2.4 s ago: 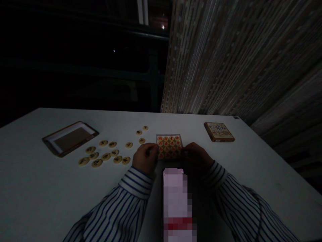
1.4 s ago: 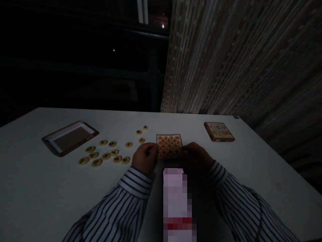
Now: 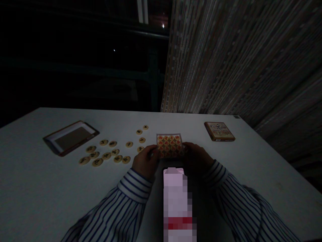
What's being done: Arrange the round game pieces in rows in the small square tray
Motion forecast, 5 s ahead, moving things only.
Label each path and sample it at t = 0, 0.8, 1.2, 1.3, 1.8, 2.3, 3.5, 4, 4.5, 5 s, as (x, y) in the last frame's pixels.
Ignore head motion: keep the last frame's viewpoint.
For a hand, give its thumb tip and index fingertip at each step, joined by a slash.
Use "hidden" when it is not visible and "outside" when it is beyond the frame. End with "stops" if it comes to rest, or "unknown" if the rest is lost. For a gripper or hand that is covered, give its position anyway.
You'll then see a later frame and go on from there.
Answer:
left hand: (159, 150)/(158, 147) (158, 151)/(158, 148) (158, 150)/(158, 147) (159, 150)/(158, 147) (153, 151)/(152, 149) (151, 151)/(152, 150) (144, 167)/(148, 165) (125, 165)/(124, 156) (128, 165)/(126, 156) (128, 165)/(127, 158)
right hand: (186, 157)/(182, 144) (186, 157)/(182, 145) (186, 156)/(182, 145) (185, 156)/(182, 145) (189, 148)/(187, 143) (190, 145)/(188, 146) (191, 145)/(190, 144) (163, 152)/(160, 152) (141, 156)/(138, 156) (144, 156)/(140, 154)

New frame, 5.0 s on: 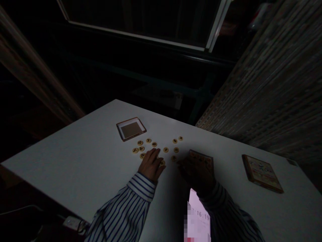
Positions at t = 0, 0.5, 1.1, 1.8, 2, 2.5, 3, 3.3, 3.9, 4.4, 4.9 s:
round wooden chess piece with dark character: (163, 162) (163, 161) (176, 154) (187, 158) (188, 160) (193, 161) (195, 161) hidden hidden hidden hidden
left hand: (164, 166)/(163, 159) (167, 165)/(165, 158) (182, 159)/(176, 153) (191, 162)/(187, 156) (192, 163)/(189, 157) (194, 161)/(195, 157) (196, 164)/(195, 159) (196, 164)/(196, 162) (195, 165)/(196, 162) (192, 162)/(191, 160) (189, 162)/(188, 160)
right hand: (181, 168)/(178, 164) (188, 168)/(184, 165) (198, 165)/(194, 161) (208, 162)/(204, 159) (209, 163)/(205, 161) (203, 166)/(199, 161) (200, 171)/(195, 164) (200, 171)/(196, 165) (200, 171)/(198, 165) (204, 170)/(201, 164) (211, 174)/(211, 170)

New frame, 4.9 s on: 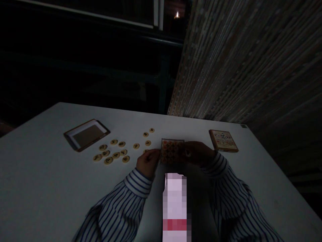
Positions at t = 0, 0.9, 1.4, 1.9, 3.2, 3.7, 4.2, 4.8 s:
right hand: (181, 157)/(181, 153) (178, 161)/(178, 158) (178, 162)/(175, 157) (178, 161)/(176, 158) (177, 162)/(176, 159) (178, 162)/(177, 158) (186, 148)/(186, 149) (184, 149)/(184, 149)

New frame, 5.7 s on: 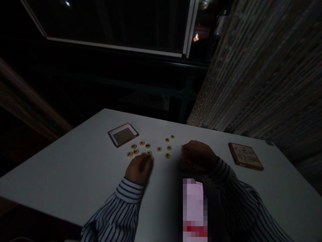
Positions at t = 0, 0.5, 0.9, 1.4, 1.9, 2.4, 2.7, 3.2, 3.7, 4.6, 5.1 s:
round wooden chess piece with dark character: (152, 159) (151, 160) (151, 160) (151, 158) (152, 157) (160, 154) (164, 152) (175, 147) hidden hidden hidden
left hand: (150, 161)/(149, 156) (152, 163)/(151, 157) (152, 162)/(151, 156) (152, 162)/(151, 155) (155, 159)/(152, 153) (165, 156)/(159, 152) (169, 154)/(164, 150) (179, 148)/(175, 144) (183, 154)/(182, 151) (183, 156)/(184, 155) (185, 157)/(186, 155)
right hand: (185, 151)/(184, 151) (163, 160)/(164, 160) (160, 162)/(161, 161) (164, 162)/(161, 159) (175, 160)/(171, 156) (188, 154)/(183, 148) (193, 151)/(189, 146) (200, 151)/(195, 145) (193, 154)/(189, 150) (187, 160)/(184, 158) (190, 159)/(186, 155)

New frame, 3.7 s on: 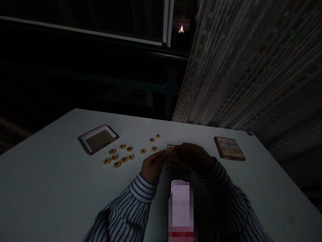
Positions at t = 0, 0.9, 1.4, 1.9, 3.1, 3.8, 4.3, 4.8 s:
right hand: (178, 154)/(174, 150) (171, 162)/(169, 159) (175, 160)/(171, 156) (172, 162)/(170, 158) (174, 165)/(176, 162) (173, 165)/(174, 163) (177, 165)/(176, 163) (174, 165)/(173, 164)

